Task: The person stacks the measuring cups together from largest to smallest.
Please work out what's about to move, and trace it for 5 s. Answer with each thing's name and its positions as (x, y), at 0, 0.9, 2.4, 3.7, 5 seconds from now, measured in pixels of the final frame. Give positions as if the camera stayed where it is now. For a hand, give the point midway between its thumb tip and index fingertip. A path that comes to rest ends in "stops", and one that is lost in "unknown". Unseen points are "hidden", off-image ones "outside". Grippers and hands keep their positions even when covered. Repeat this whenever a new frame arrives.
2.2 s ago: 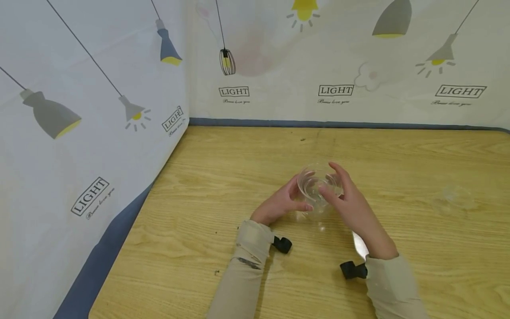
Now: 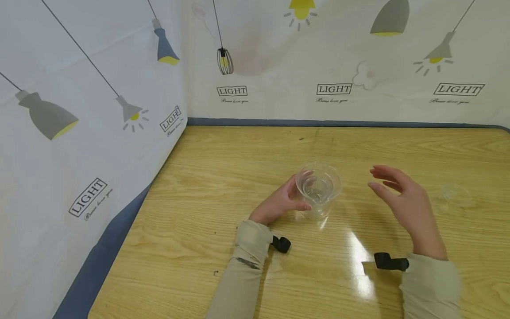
right hand: (366, 175) (427, 167) (442, 188) (442, 190) (441, 192)

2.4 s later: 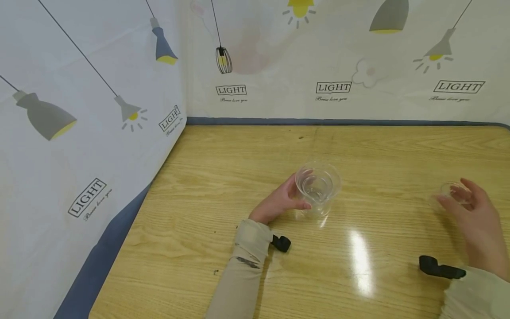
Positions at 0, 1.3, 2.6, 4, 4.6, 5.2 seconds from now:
small clear plastic measuring cup: (451, 197) (451, 196) (447, 196) (438, 198) stops
right hand: (442, 186) (442, 189) (441, 190) (429, 189) stops

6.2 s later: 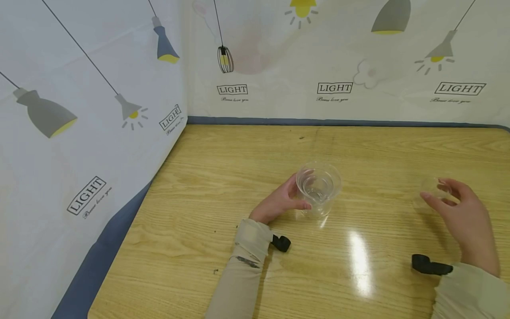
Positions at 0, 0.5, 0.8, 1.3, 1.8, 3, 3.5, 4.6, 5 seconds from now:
small clear plastic measuring cup: (431, 192) (416, 186) (409, 183) (396, 180) (391, 176) (380, 174) (371, 173) (355, 174) (346, 176)
right hand: (424, 183) (409, 177) (401, 176) (388, 172) (381, 169) (370, 169) (362, 169) (346, 172) (338, 174)

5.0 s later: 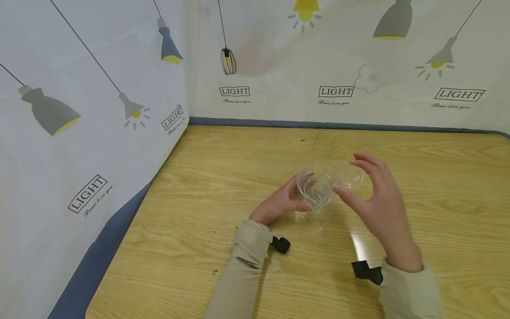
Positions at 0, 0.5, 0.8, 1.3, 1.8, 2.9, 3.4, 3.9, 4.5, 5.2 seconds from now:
small clear plastic measuring cup: (347, 178) (342, 179) (336, 180) (334, 181) (331, 182) (327, 185) (327, 185) (326, 185) stops
right hand: (339, 176) (333, 176) (329, 179) (327, 179) (326, 179) (321, 182) (320, 182) unknown

